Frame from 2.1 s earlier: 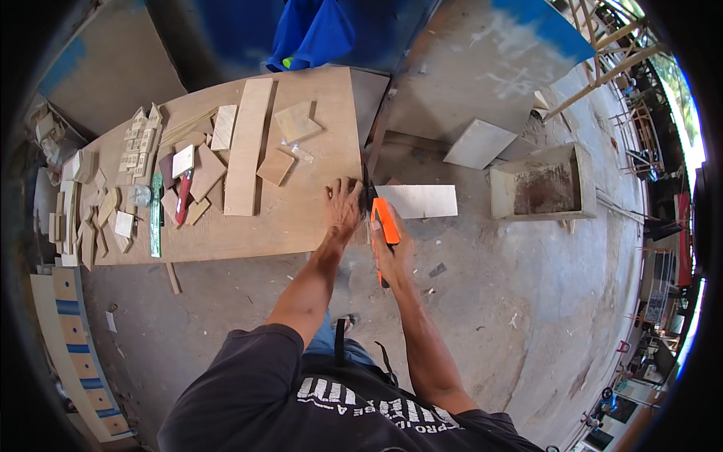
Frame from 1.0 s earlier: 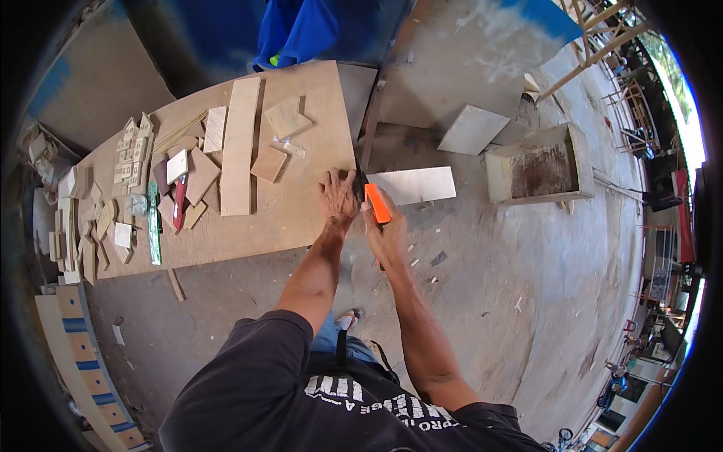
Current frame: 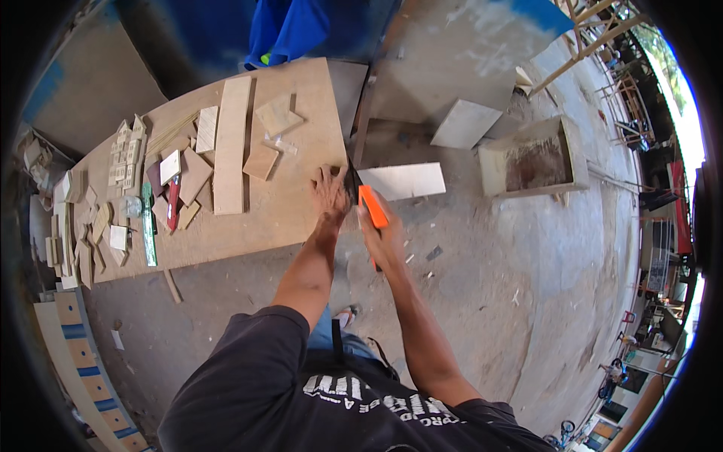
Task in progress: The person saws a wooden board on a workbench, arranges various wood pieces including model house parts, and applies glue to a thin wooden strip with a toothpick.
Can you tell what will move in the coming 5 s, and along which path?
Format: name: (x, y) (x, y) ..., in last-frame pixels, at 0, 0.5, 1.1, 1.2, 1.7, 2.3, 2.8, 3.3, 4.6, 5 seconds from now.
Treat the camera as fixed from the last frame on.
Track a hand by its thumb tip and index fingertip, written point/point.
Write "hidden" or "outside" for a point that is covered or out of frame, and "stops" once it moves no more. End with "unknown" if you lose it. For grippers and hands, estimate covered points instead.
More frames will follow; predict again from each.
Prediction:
hand saw with orange handle: (367, 200) (366, 199) (437, 299) (442, 312) (452, 272) (428, 226) (437, 228) (491, 229) (261, 122) (261, 122)
pale rectangular wooden board: (398, 182) (405, 184) (387, 202) (387, 202) (387, 202) (379, 203) (380, 209) (441, 236) (327, 193) (330, 194)
pale square wood piece: hidden hidden (338, 183) (335, 186) (390, 226) (366, 186) (364, 204) (402, 243) (297, 198) (299, 199)
left hand: (344, 185)/(344, 168) (347, 182)/(347, 170) (352, 191)/(338, 169) (346, 192)/(331, 167) (395, 233)/(387, 208) (372, 202)/(371, 183) (360, 208)/(365, 194) (406, 260)/(395, 225) (283, 220)/(277, 208) (277, 228)/(273, 211)
right hand: (364, 214)/(373, 194) (363, 210)/(369, 196) (439, 325)/(448, 310) (442, 333)/(451, 319) (450, 294)/(457, 286) (425, 245)/(432, 240) (432, 249)/(439, 245) (484, 273)/(500, 250) (306, 217)/(292, 187) (310, 218)/(294, 189)

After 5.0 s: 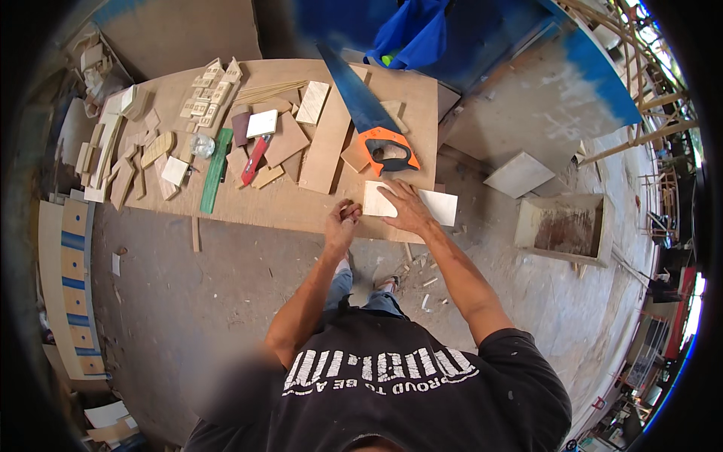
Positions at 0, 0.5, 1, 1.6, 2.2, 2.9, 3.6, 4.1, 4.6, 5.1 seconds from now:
left hand: (351, 218)/(350, 201) (364, 214)/(355, 200) (365, 211)/(355, 199) (384, 205)/(378, 192) (346, 213)/(351, 198) (354, 217)/(357, 200) (361, 215)/(358, 200) stops
right hand: (385, 219)/(380, 188) (383, 219)/(380, 184) (383, 220)/(385, 182) (399, 234)/(396, 193) (383, 225)/(390, 185) (380, 219)/(379, 183) stops

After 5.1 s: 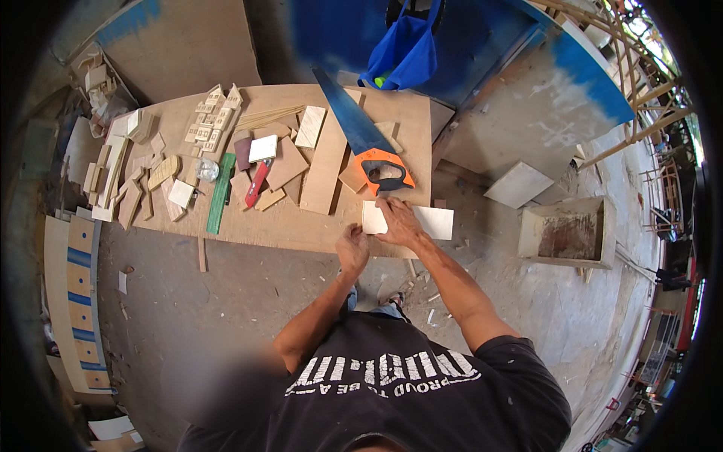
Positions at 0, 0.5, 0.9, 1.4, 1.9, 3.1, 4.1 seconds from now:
dark green pencil: hidden hidden hidden hidden hidden (230, 192) (383, 216)
left hand: (363, 234)/(356, 224) (364, 219)/(360, 206) (366, 216)/(365, 208) (368, 215)/(366, 205) (358, 238)/(354, 225) (229, 191)/(225, 192) (369, 231)/(372, 219)
right hand: (379, 237)/(380, 206) (377, 237)/(379, 205) (379, 236)/(381, 203) (379, 235)/(381, 201) (376, 234)/(376, 204) (388, 235)/(384, 209) (371, 225)/(367, 211)

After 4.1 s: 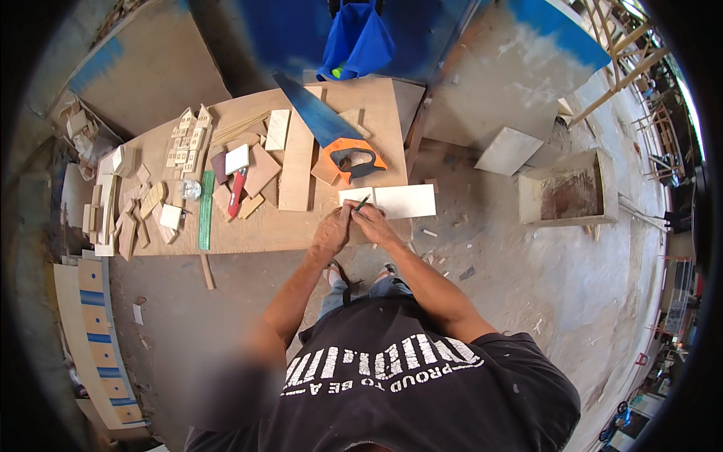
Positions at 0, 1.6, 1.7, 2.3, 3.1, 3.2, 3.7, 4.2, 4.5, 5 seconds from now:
pale square wood piece: (356, 203) (334, 199) (333, 199) (347, 196) (346, 202) (348, 201) (339, 204) (293, 215) (254, 217) (254, 217)
dark green pencil: (361, 203) (381, 195) (379, 200) (376, 201) (364, 177) (365, 176) (379, 195) (358, 200) (274, 206) (204, 215)
left hand: (348, 221)/(350, 209) (353, 226)/(357, 209) (353, 225)/(356, 209) (366, 225)/(363, 208) (358, 225)/(358, 211) (358, 225)/(358, 212) (359, 225)/(361, 207) (362, 225)/(362, 206) (284, 210)/(293, 213) (301, 213)/(292, 199)
right hand: (350, 215)/(345, 202) (386, 212)/(384, 195) (383, 213)/(382, 197) (386, 223)/(384, 220) (375, 224)/(368, 188) (375, 224)/(369, 188) (387, 212)/(383, 198) (374, 210)/(373, 201) (300, 223)/(294, 216) (369, 171)/(355, 161)

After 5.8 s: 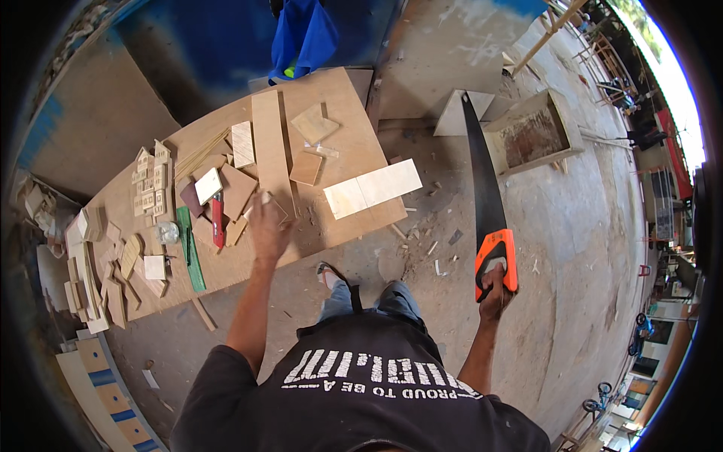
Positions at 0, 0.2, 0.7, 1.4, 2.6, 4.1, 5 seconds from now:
hand saw with orange handle: (490, 215) (489, 228) (490, 263) (444, 238) (445, 248) (424, 184) (412, 173)
pale rectangular wooden board: (373, 189) (374, 189) (377, 183) (413, 178) stops
left hand: (297, 222)/(278, 195) (331, 206)/(318, 184) (359, 205)/(341, 173) (382, 181)/(373, 169) (385, 171)/(372, 167) (382, 178)/(374, 170) (378, 180)/(375, 171)
right hand: (498, 264)/(493, 268) (496, 270)/(493, 283) (493, 296)/(491, 304) (445, 269)/(452, 250) (445, 290)/(455, 265) (427, 212)/(429, 193) (413, 192)/(415, 175)

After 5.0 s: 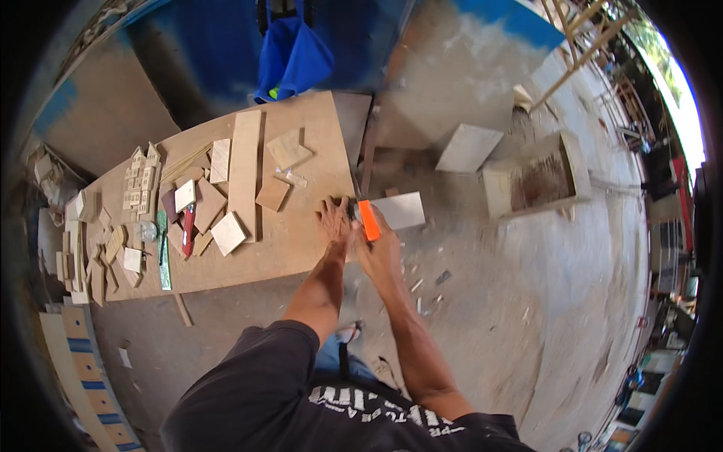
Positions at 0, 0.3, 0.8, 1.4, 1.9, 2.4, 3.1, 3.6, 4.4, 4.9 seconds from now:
hand saw with orange handle: (365, 215) (370, 221) (372, 214) (382, 257) (380, 260) (383, 257) (378, 244) (385, 267) (386, 239) (437, 314)
pale rectangular wooden board: (386, 212) (386, 213) (390, 212) (378, 214) (379, 214) (377, 213) (381, 213) (379, 215) (407, 214) (407, 214)
left hand: (348, 213)/(345, 204) (350, 210)/(346, 202) (350, 214)/(348, 207) (345, 214)/(341, 201) (344, 212)/(342, 202) (344, 211)/(342, 202) (347, 211)/(346, 202) (345, 208)/(344, 203) (352, 204)/(348, 201) (360, 221)/(348, 202)
right hand: (361, 237)/(369, 217) (369, 243)/(379, 221) (366, 234)/(375, 213) (379, 278)/(390, 249) (378, 282)/(390, 255) (381, 277)/(391, 252) (373, 258)/(383, 236) (381, 285)/(390, 261) (382, 251)/(388, 237) (442, 344)/(451, 327)

